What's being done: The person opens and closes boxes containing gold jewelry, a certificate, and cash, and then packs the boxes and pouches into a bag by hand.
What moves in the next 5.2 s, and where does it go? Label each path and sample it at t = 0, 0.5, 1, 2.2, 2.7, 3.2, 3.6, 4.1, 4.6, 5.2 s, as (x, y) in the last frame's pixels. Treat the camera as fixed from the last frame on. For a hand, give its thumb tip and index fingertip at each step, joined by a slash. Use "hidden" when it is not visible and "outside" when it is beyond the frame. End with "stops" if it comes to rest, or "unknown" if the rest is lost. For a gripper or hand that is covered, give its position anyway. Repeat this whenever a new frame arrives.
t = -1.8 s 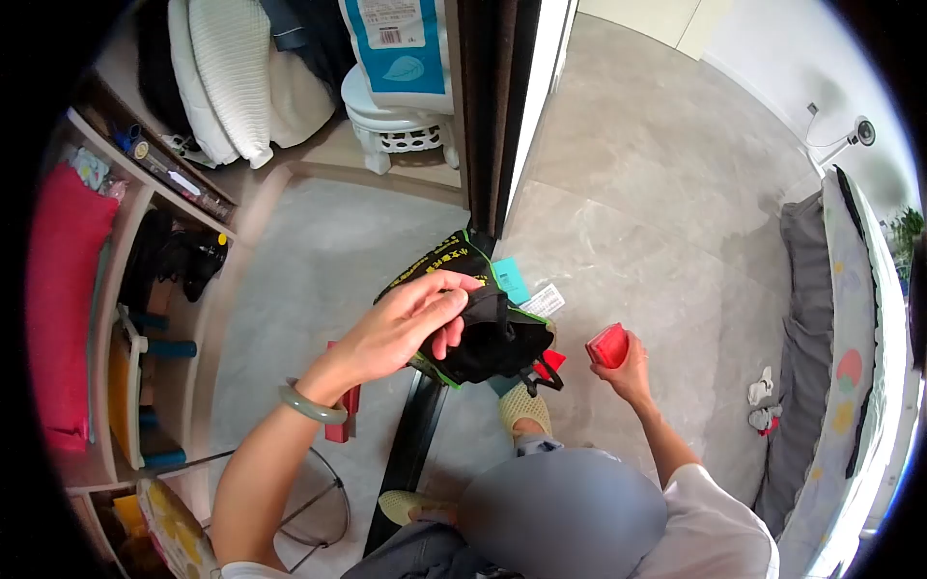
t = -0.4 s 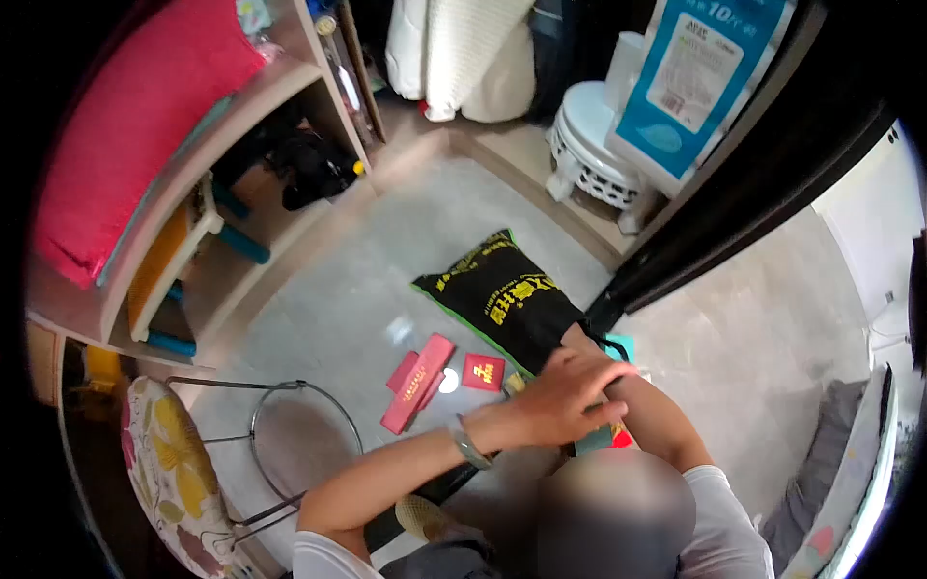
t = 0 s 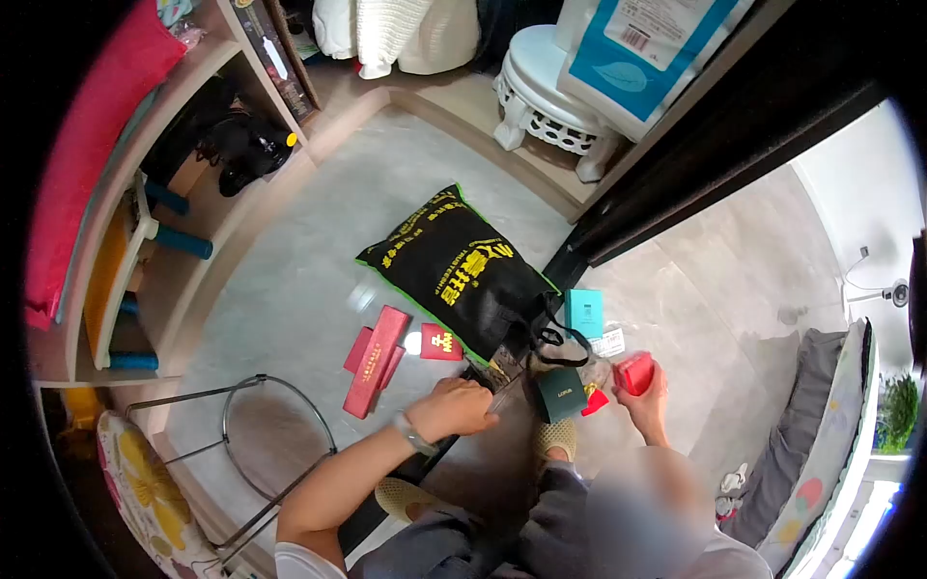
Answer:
small bright red box: (634, 373) (638, 400) (626, 420) stops
dark green hinged box: (559, 392) (559, 392) (561, 388) (540, 394) (536, 400) (537, 363) (525, 349) (519, 344) (522, 340) (523, 336)
small clear bag of jewelry: hidden hidden hidden hidden hidden hidden (529, 409) (566, 412) (571, 409) (583, 408)
stack of banknotes: hidden hidden hidden hidden (557, 412) (540, 389) (528, 377) (521, 373) (528, 367) (528, 366)
left hand: (498, 428)/(481, 419) (523, 416)/(513, 400) (531, 421)/(517, 394) (531, 392)/(555, 366) (524, 411)/(560, 371) (485, 377)/(543, 366) (471, 364)/(536, 354) (460, 360)/(534, 343) stops
right hand: (618, 389)/(649, 361) (620, 407)/(661, 391) (556, 410)/(581, 367) (556, 412)/(568, 353) (561, 396)/(578, 355) (611, 324)/(593, 337) (526, 410)/(531, 394) (599, 403)/(572, 392) (595, 419)/(565, 382) (600, 426)/(571, 372)

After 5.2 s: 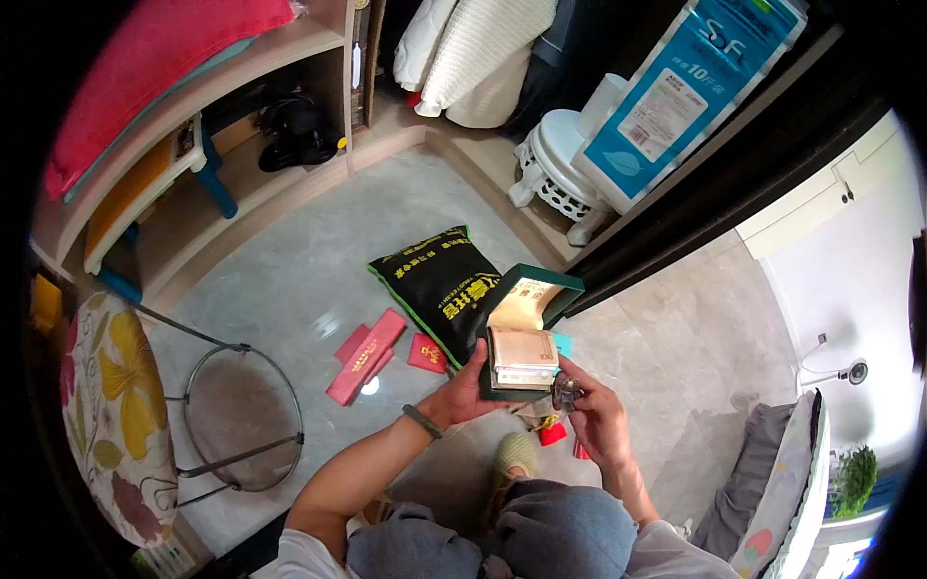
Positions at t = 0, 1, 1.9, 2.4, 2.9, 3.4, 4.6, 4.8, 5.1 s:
dark green hinged box: (523, 333) (512, 332) (526, 340) (536, 350) (545, 358) (551, 368) (545, 358) stops
small clear bag of jewelry: (566, 391) (633, 363) (626, 373) (614, 350) (619, 349) (626, 360) stops
stack of banknotes: (523, 358) (509, 358) (524, 367) (534, 375) (542, 382) (548, 392) (540, 385) stops
left hand: (474, 336)/(529, 341) (460, 339)/(518, 342) (473, 346)/(529, 350) (485, 354)/(539, 356) (492, 361)/(545, 364) (505, 369)/(549, 381) (498, 354)/(551, 366) (494, 354)/(547, 366) (497, 359)/(546, 372)
right hand: (580, 403)/(558, 364) (623, 381)/(619, 362) (626, 377)/(621, 365) (571, 398)/(620, 336) (577, 388)/(623, 339) (599, 368)/(625, 344) (571, 408)/(621, 349) (565, 412)/(619, 352) (572, 405)/(623, 351)

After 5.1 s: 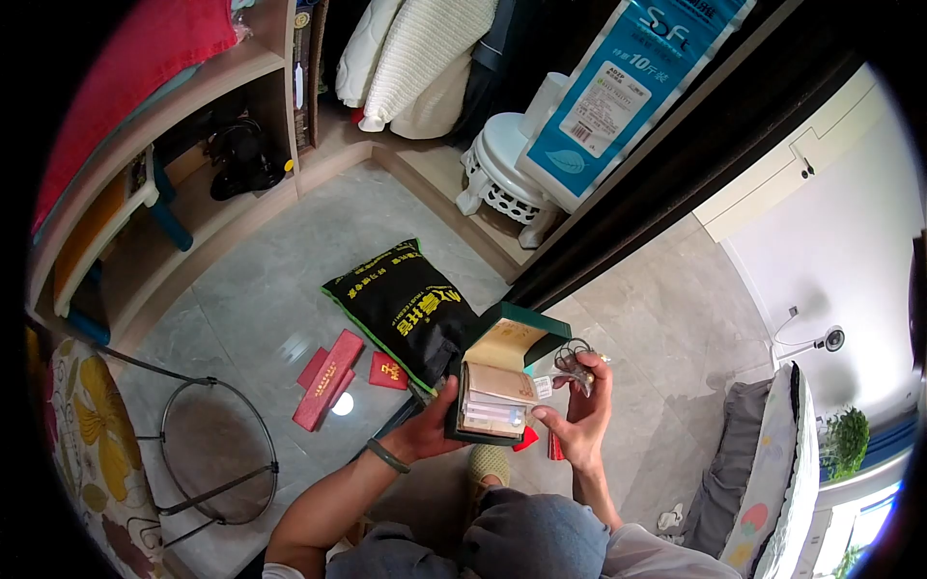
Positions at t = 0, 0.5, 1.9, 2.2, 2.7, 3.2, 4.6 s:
dark green hinged box: (500, 372) (505, 380) (499, 367) (497, 369) (500, 367) (500, 365) (569, 368)
small clear bag of jewelry: (574, 360) (580, 363) (571, 371) (519, 385) (510, 387) (510, 384) (583, 453)
stack of banknotes: (497, 398) (502, 406) (498, 391) (487, 392) (485, 384) (486, 385) (572, 398)
left hand: (448, 374)/(503, 381) (459, 381)/(510, 390) (473, 407)/(498, 372) (474, 404)/(496, 370) (483, 386)/(499, 362) (490, 388)/(498, 367) (549, 419)/(534, 317)
right hand: (529, 414)/(576, 354) (550, 381)/(585, 344) (575, 387)/(579, 367) (515, 399)/(531, 370) (513, 392)/(524, 370) (515, 381)/(525, 370) (615, 417)/(582, 377)

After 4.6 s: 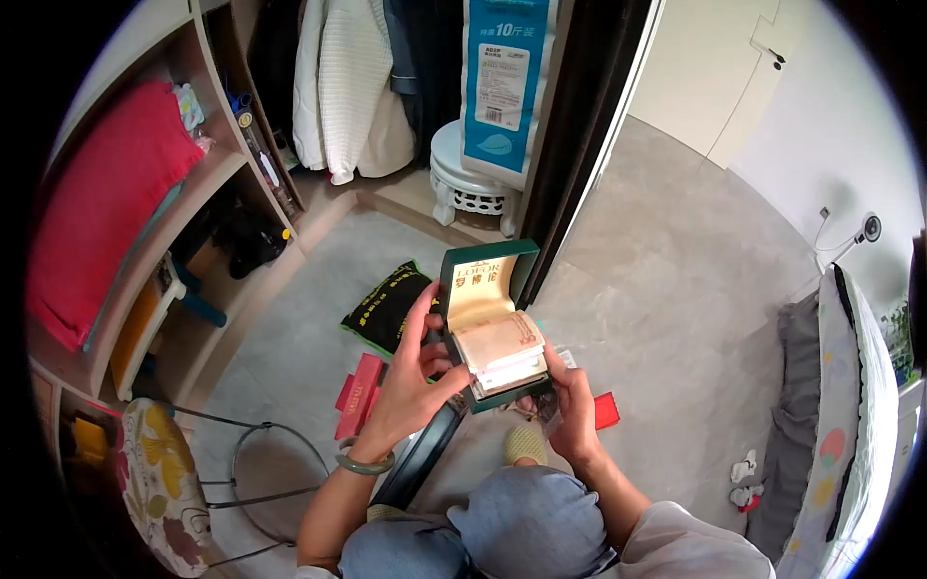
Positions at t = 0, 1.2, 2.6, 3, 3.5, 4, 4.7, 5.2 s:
dark green hinged box: (490, 324) (480, 331) (478, 340) (478, 337) (465, 343) (488, 361) (488, 375) (490, 381)
small clear bag of jewelry: (539, 407) (534, 413) (522, 412) (521, 408) (530, 377) (490, 374) (498, 392) (495, 399)
stack of banknotes: (501, 352) (490, 348) (486, 367) (484, 364) (474, 365) (476, 380) (484, 402) (482, 416)
left hand: (472, 373)/(438, 288) (457, 334)/(438, 302) (455, 342)/(435, 305) (472, 363)/(437, 323) (473, 370)/(457, 354) (483, 392)/(471, 362) (482, 392)/(468, 368) (476, 394)/(467, 373)
right hand: (558, 363)/(524, 332) (530, 371)/(517, 332) (544, 354)/(517, 331) (514, 365)/(515, 335) (536, 366)/(534, 328) (496, 372)/(518, 331) (551, 320)/(509, 316) (536, 354)/(498, 333)

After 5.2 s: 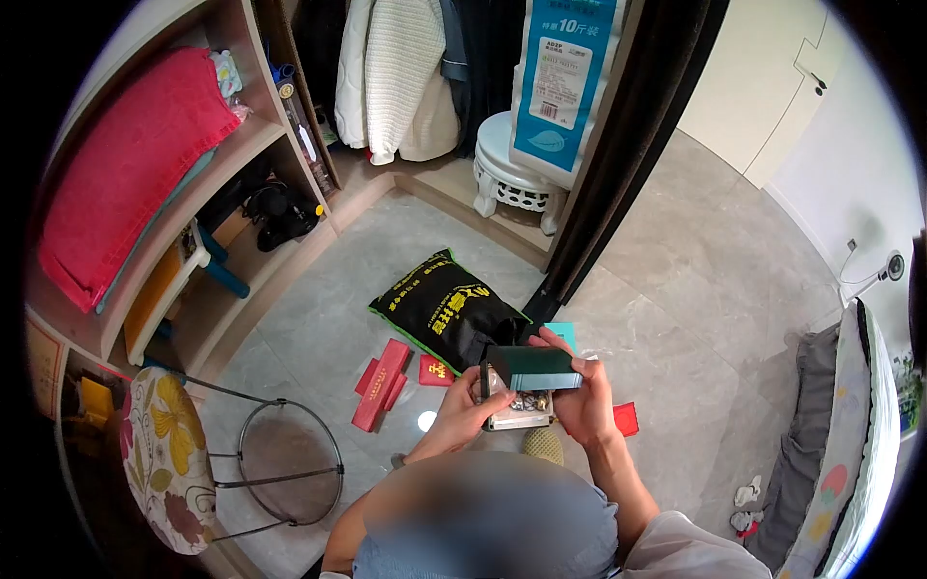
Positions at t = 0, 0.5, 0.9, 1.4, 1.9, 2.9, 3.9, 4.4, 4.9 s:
dark green hinged box: (527, 382) (527, 383) (519, 381) (520, 381) (525, 380) (520, 375) (513, 378) (513, 400) (516, 378)
left hand: (511, 394)/(502, 372) (508, 394)/(498, 369) (502, 389)/(494, 365) (508, 388)/(478, 337) (492, 390)/(487, 389) (493, 381)/(468, 390) (499, 368)/(481, 342) (489, 369)/(478, 341) (527, 438)/(501, 349)
right hand: (579, 360)/(540, 334) (574, 380)/(538, 338) (556, 396)/(537, 336) (551, 361)/(538, 335) (553, 360)/(528, 342) (528, 406)/(528, 359) (520, 417)/(542, 335) (522, 450)/(534, 334) (531, 414)/(528, 363)

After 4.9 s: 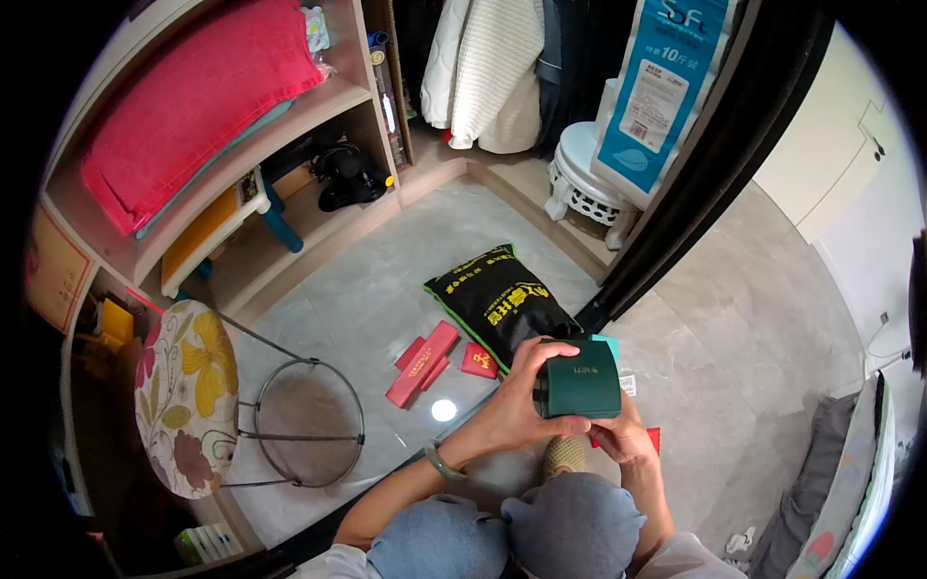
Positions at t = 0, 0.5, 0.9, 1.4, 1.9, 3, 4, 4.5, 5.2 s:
black tote bag with yellow lettering: (498, 301) (498, 301) (498, 301) (525, 285) (545, 262) (464, 244) (485, 262) stops
dark green hinged box: (578, 379) (559, 362) (600, 404) (618, 428) (597, 401) hidden hidden hidden hidden
clear packet with gold contents: hidden hidden (524, 387) (524, 387) (524, 387) (524, 387) (524, 387) (514, 389) (560, 379)
left hand: (581, 438)/(573, 348) (567, 398)/(544, 335) (593, 456)/(583, 373) (536, 361)/(550, 344) (500, 245)/(510, 255) (536, 382)/(535, 347) (490, 338)/(490, 320) (524, 286)/(535, 289) (561, 315)/(551, 335)
right hand: (583, 417)/(585, 367) (593, 434)/(590, 353) (626, 410)/(608, 391) (649, 424)/(627, 415) (625, 392)/(602, 389) (460, 321)/(463, 311) (524, 330)/(524, 316) (509, 427)/(505, 409) (567, 365)/(547, 354)

